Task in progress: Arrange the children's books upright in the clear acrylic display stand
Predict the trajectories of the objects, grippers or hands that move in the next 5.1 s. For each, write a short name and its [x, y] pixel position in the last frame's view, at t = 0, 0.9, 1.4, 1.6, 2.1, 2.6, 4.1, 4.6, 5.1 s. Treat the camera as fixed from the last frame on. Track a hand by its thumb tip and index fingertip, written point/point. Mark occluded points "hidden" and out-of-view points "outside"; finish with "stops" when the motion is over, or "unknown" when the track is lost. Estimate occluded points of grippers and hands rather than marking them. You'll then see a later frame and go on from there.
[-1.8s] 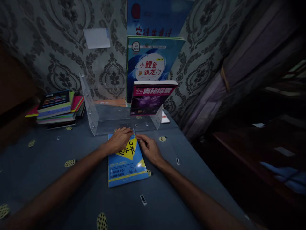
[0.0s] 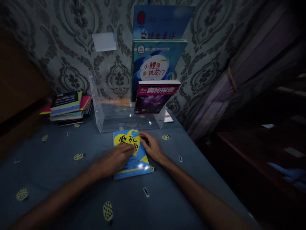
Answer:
left hand: [130, 155]/[137, 152] [118, 182]/[127, 175] [117, 182]/[126, 174] [116, 180]/[124, 171] [116, 162]/[121, 150] [142, 196]/[153, 177] [119, 145]/[117, 136] [116, 140]/[115, 133] [116, 143]/[116, 137]
right hand: [141, 140]/[138, 133] [120, 152]/[114, 147] [124, 143]/[124, 133] [132, 141]/[132, 132] [133, 141]/[132, 132] [134, 139]/[132, 131] [132, 156]/[134, 143] [133, 156]/[134, 143] [132, 154]/[132, 143]

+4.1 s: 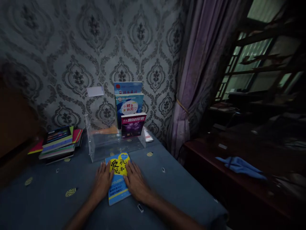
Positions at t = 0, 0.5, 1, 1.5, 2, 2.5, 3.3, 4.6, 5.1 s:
blue book with yellow heart: [119, 178] [119, 175] [119, 176] [121, 175] [121, 178] [120, 178] [126, 171] [132, 113] [133, 118]
left hand: [111, 171]/[109, 162] [109, 165]/[107, 158] [109, 167]/[108, 162] [109, 166]/[108, 160] [108, 166]/[106, 161] [109, 167]/[108, 161] [116, 158]/[116, 154] [124, 109]/[123, 104] [125, 116]/[124, 112]
right hand: [124, 176]/[125, 165] [125, 176]/[125, 164] [124, 173]/[123, 164] [110, 163]/[106, 158] [123, 167]/[121, 159] [116, 218]/[105, 201] [135, 168]/[132, 167] [139, 115]/[139, 112] [141, 121]/[141, 111]

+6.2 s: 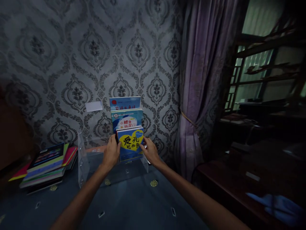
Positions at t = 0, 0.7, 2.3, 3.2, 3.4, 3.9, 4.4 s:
dark blue book with Earth cover: [47, 156] [47, 156] [47, 156] [47, 156] [47, 156] [46, 156] [43, 163]
left hand: [119, 142]/[119, 137] [119, 145]/[121, 144] [120, 145]/[115, 132] [86, 169]/[92, 159] [56, 164]/[57, 157] [52, 163]/[49, 159] [34, 177]/[47, 166]
right hand: [141, 144]/[140, 137] [142, 143]/[139, 138] [138, 130]/[139, 124] [140, 157]/[144, 147] [139, 174]/[141, 163] [136, 190]/[135, 181] [135, 192]/[134, 184]

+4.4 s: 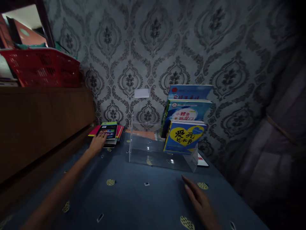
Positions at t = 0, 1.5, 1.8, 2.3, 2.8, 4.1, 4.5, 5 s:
dark blue book with Earth cover: [107, 132] [126, 199] [153, 204] [161, 203] [159, 205] [159, 204] [157, 200] [161, 203]
left hand: [103, 139]/[109, 135] [125, 195]/[124, 177] [151, 197]/[145, 178] [145, 186]/[146, 172] [144, 183]/[147, 171] [150, 217]/[161, 206] [166, 194]/[171, 186] outside
right hand: [185, 185]/[181, 177] [177, 192]/[171, 184] [172, 195]/[164, 185] [151, 187]/[147, 176] [168, 186]/[161, 174] [169, 182]/[162, 173] [172, 175]/[165, 167] [170, 176]/[164, 168]

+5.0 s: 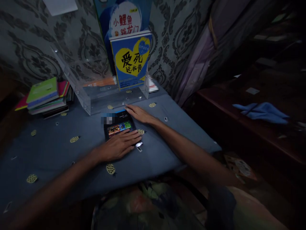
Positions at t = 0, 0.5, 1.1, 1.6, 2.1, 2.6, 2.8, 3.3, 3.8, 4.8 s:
left hand: [134, 147]/[144, 139] [128, 146]/[136, 135] [110, 128]/[108, 119] [108, 128]/[107, 119] [109, 128]/[108, 119] [133, 121]/[134, 111] [129, 119]/[131, 109] [123, 140]/[118, 125] [110, 129]/[106, 120] [109, 142]/[120, 136]
right hand: [126, 109]/[122, 105] [126, 114]/[123, 109] [114, 121]/[115, 112] [102, 147]/[106, 129] [123, 150]/[125, 131] [123, 151]/[125, 131] [123, 150]/[125, 130] [123, 151]/[125, 131] [127, 135]/[126, 126] [139, 127]/[131, 126]

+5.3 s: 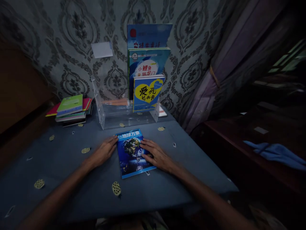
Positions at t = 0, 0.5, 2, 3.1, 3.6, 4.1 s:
left hand: [116, 145]/[119, 139] [128, 138]/[132, 134] [151, 163]/[157, 160] [116, 190]/[128, 178] [118, 178]/[126, 169] [120, 140]/[122, 137]
right hand: [143, 154]/[138, 145] [142, 155]/[138, 145] [151, 140]/[146, 133] [135, 188]/[128, 172] [151, 184]/[142, 169] [141, 166]/[135, 157]

